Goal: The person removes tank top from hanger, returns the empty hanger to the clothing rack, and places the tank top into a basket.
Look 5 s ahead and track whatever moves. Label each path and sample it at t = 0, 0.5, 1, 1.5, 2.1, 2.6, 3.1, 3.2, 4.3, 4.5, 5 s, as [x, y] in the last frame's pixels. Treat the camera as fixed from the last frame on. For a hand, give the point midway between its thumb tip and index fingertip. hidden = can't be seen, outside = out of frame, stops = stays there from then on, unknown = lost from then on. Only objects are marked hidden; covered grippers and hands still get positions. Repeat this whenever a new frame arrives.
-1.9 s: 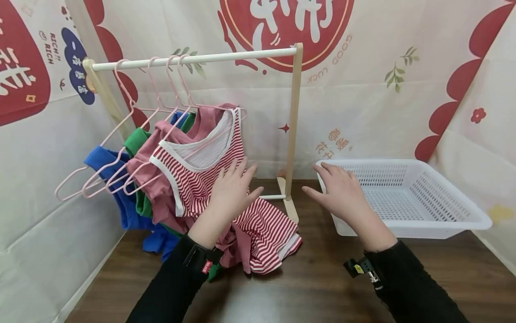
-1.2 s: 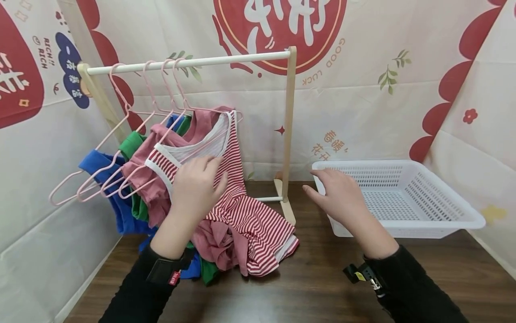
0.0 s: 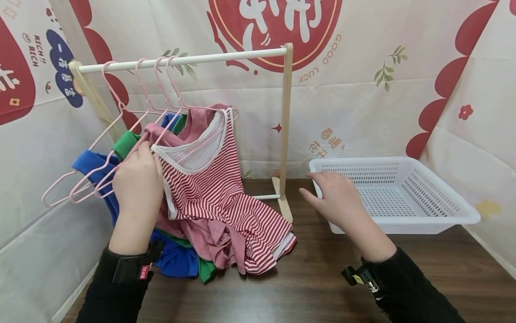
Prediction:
red and white striped tank top: [221, 196] [221, 195] [223, 188] [225, 192] [224, 196] [227, 201] [242, 206] [244, 208] [259, 220] stops
pink wire hanger: [177, 140] [177, 139] [186, 130] [191, 133] [194, 141] [218, 153] [245, 171] [247, 173] [287, 185] [292, 185] [308, 181]
left hand: [159, 149] [155, 160] [159, 152] [154, 159] [150, 170] [164, 177] [184, 184] [187, 186] [232, 190] [236, 188] [226, 177]
right hand: [313, 183] [312, 184] [311, 183] [309, 181] [315, 175] [317, 170] [317, 168] [317, 170] [309, 177] [310, 177] [324, 169]

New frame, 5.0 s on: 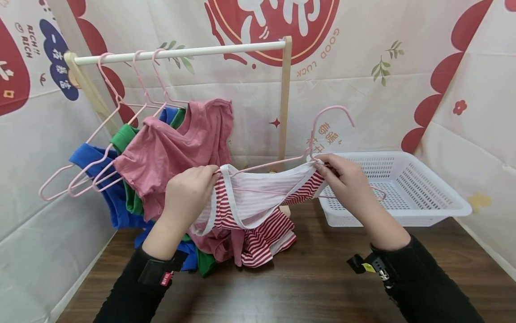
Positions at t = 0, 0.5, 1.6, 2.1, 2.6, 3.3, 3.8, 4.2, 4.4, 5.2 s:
red and white striped tank top: [258, 209] [258, 207] [260, 218] [259, 219] [259, 220] [261, 223] [262, 225] [262, 226] [263, 233] [263, 233]
pink wire hanger: [306, 175] [316, 171] [303, 171] [293, 168] [270, 163] [252, 178] [234, 166] [223, 162] [216, 153] [216, 128]
left hand: [226, 171] [212, 170] [225, 182] [211, 184] [188, 187] [163, 186] [138, 185] [125, 181] [122, 181] [149, 165]
right hand: [323, 164] [333, 160] [322, 160] [318, 161] [321, 160] [322, 163] [318, 165] [314, 169] [315, 172] [312, 186]

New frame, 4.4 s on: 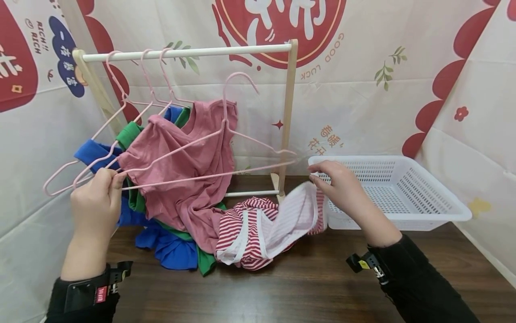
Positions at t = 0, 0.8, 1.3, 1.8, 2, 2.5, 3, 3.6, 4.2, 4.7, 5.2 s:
red and white striped tank top: [267, 231] [267, 231] [267, 231] [267, 231] [267, 231] [267, 231] [267, 231] [267, 231] [258, 230] [267, 229] [276, 217]
pink wire hanger: [221, 153] [221, 128] [229, 112] [251, 116] [253, 119] [256, 118] [262, 118] [266, 116] stops
left hand: [128, 178] [155, 163] [181, 148] [200, 143] [202, 144] [203, 143] [203, 147] [244, 191] [246, 209] stops
right hand: [318, 173] [315, 187] [310, 193] [308, 196] [307, 197] [306, 199] [297, 206] [275, 226] [263, 247] [288, 209] [310, 181]

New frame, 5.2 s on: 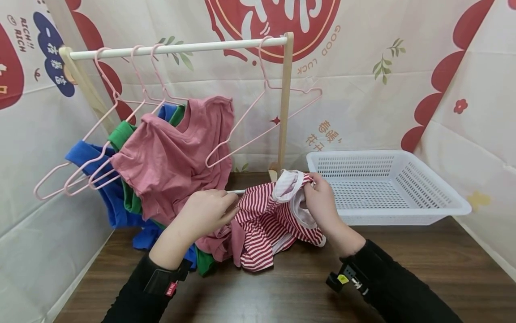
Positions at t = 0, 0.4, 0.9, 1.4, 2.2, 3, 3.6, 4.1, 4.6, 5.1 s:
red and white striped tank top: [274, 216] [268, 227] [260, 230] [263, 225] [286, 205] [322, 165] [350, 147] [348, 160] [341, 174] [339, 182]
left hand: [241, 208] [243, 208] [248, 212] [255, 213] [246, 203] [270, 194] [281, 196] [280, 199] [277, 202] [277, 203]
right hand: [309, 179] [286, 195] [263, 236] [276, 231] [310, 186] [357, 146] [394, 128] [386, 143] [378, 160] [372, 170]

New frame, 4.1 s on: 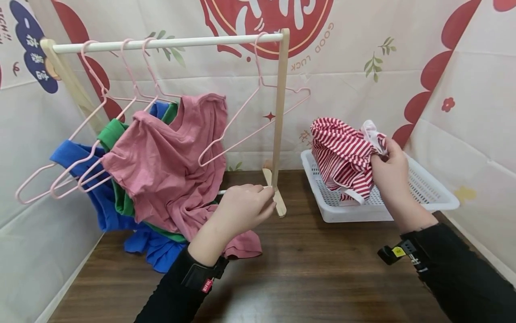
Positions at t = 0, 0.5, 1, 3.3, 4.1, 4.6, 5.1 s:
red and white striped tank top: [345, 158] [338, 172] [335, 180] [324, 180] [336, 181] stops
left hand: [278, 198] [275, 201] [275, 203] [281, 214] [253, 199] [214, 167] [168, 149]
right hand: [381, 142] [373, 158] [367, 168] [331, 192] [317, 186] [314, 186] [310, 191]

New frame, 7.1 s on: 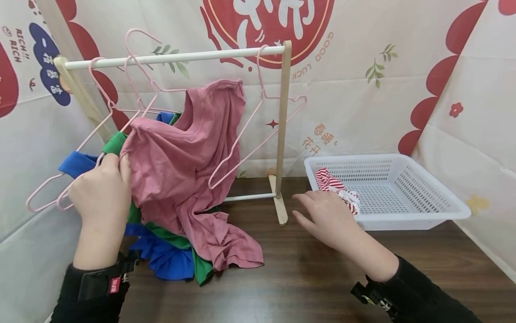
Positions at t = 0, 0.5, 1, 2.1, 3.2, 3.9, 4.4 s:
pink tank top: [186, 168] [192, 180] [199, 193] [214, 213] [231, 231] [237, 230] [247, 231]
pink wire hanger: [160, 123] [174, 143] [185, 161] [213, 195] [244, 214] [258, 214] [271, 214]
left hand: [127, 164] [132, 184] [143, 194] [169, 220] [196, 233] [204, 231] [213, 231]
right hand: [303, 205] [304, 205] [306, 208] [299, 200] [299, 217] [302, 214] [298, 209]

